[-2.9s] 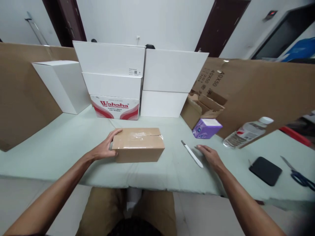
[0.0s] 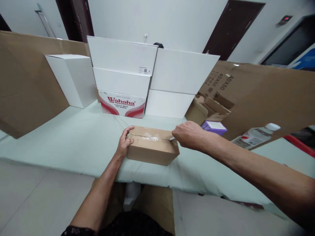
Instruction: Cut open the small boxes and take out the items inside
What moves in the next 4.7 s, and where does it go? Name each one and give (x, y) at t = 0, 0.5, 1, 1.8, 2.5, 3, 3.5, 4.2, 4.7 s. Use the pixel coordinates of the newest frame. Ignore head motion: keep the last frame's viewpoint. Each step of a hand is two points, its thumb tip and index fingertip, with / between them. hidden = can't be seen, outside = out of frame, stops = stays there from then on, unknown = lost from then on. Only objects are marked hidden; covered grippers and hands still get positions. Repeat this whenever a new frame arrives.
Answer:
white utility knife: (173, 138) (193, 142) (183, 134) (162, 135) (180, 143) (189, 147) (197, 156) (197, 156) hidden
left hand: (131, 140)/(133, 128) (131, 140)/(133, 128) (131, 141)/(133, 128) (131, 140)/(132, 128) (131, 141)/(132, 128) (130, 138)/(128, 129) (125, 149)/(131, 147) (133, 156)/(141, 149) (136, 149)/(142, 149)
right hand: (177, 138)/(176, 140) (199, 144)/(195, 144) (188, 138)/(184, 141) (170, 134)/(172, 137) unknown

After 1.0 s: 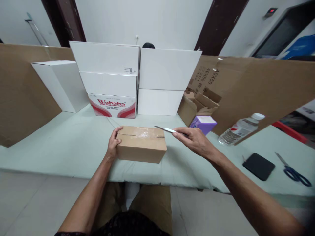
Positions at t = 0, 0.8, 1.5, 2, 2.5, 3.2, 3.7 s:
white utility knife: (168, 130) (148, 133) (170, 139) (181, 143) (183, 150) (183, 150) hidden
left hand: (120, 140)/(122, 128) (120, 140)/(122, 128) (120, 140)/(122, 128) (119, 137)/(118, 129) (112, 148)/(118, 147) (121, 155)/(129, 147) (124, 147)/(130, 148)
right hand: (173, 133)/(171, 136) (156, 130)/(159, 134) unknown

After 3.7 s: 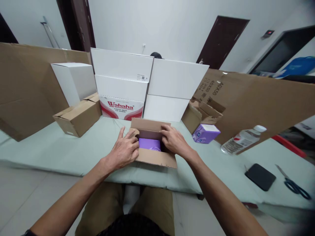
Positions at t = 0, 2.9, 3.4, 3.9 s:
right hand: (164, 136)/(158, 134) (161, 155)/(162, 157) (165, 145)/(162, 147) (164, 134)/(159, 134)

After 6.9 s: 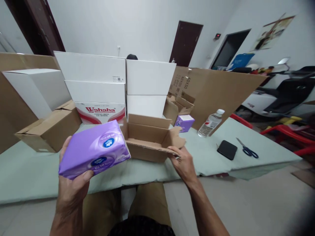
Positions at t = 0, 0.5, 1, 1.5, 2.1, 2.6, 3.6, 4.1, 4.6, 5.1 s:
purple tissue pack: (95, 150) (151, 159) (155, 154) (156, 153) (153, 144) (166, 144) (183, 123) stops
small brown cardboard box: (150, 140) (214, 141) (208, 132) (193, 123) (181, 111) (176, 108) stops
small brown cardboard box: (48, 131) (48, 131) (48, 131) (48, 131) (48, 131) (48, 131) (48, 131) (48, 131) (61, 137) (135, 149)
left hand: (95, 165)/(73, 137) (142, 174)/(126, 144) (144, 168)/(129, 144) (146, 166)/(131, 143) (144, 159)/(130, 141) (154, 168)/(148, 142) (143, 172)/(146, 159) (85, 143)/(67, 134) (51, 144)/(28, 135) (113, 160)/(109, 136)
right hand: (169, 152)/(165, 149) (224, 152)/(227, 154) (211, 143)/(211, 146) (195, 131)/(194, 133) (181, 118)/(182, 115) (171, 172)/(157, 140) (178, 130)/(185, 130) unknown

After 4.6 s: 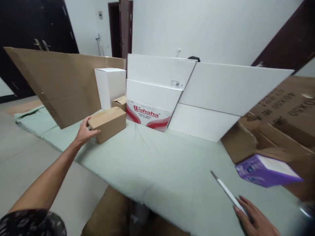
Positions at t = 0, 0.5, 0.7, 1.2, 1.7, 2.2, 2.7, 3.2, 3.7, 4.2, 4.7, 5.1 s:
small brown cardboard box: (108, 125) (167, 171) (170, 173) (172, 173) (167, 177) (169, 173) (168, 173) (169, 173) (171, 177) (171, 178) (172, 171) (170, 171)
white utility knife: (228, 193) (223, 191) (224, 191) (244, 174) (164, 160) (182, 167) (247, 188) (226, 198) (243, 226) stops
left hand: (100, 130)/(91, 117) (142, 176)/(145, 144) (152, 174)/(151, 140) (148, 163)/(151, 141) (148, 164)/(156, 149) (146, 164)/(154, 151) (145, 163)/(152, 151) (145, 164)/(141, 151) (140, 175)/(145, 172) (145, 179)/(153, 172) (145, 180)/(160, 171) (144, 179)/(141, 150)
right hand: (235, 204)/(231, 198) (231, 204)/(230, 196) (230, 203)/(228, 196) (243, 183)/(234, 180) (175, 164)/(175, 165) (195, 169)/(198, 176) (257, 198)/(250, 196) (219, 198)/(216, 188) (206, 203)/(201, 199) (205, 206)/(192, 188) (181, 170)/(180, 155) (198, 170)/(195, 162)

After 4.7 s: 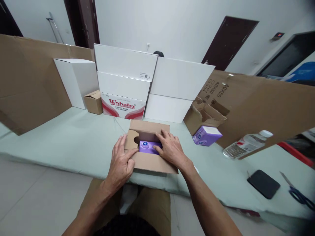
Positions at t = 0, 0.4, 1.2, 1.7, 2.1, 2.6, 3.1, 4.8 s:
left hand: (129, 159)/(140, 149) (128, 158)/(122, 136) (128, 157)/(119, 138) (128, 159)/(121, 139) (126, 157)/(121, 138) (143, 147)/(141, 146) (146, 148)/(143, 143) unknown
right hand: (156, 145)/(155, 134) (167, 141)/(165, 137) (163, 150)/(155, 141) (156, 153)/(153, 144) (153, 151)/(155, 145) (151, 151)/(154, 144) (152, 149)/(154, 143) (155, 137)/(156, 133)

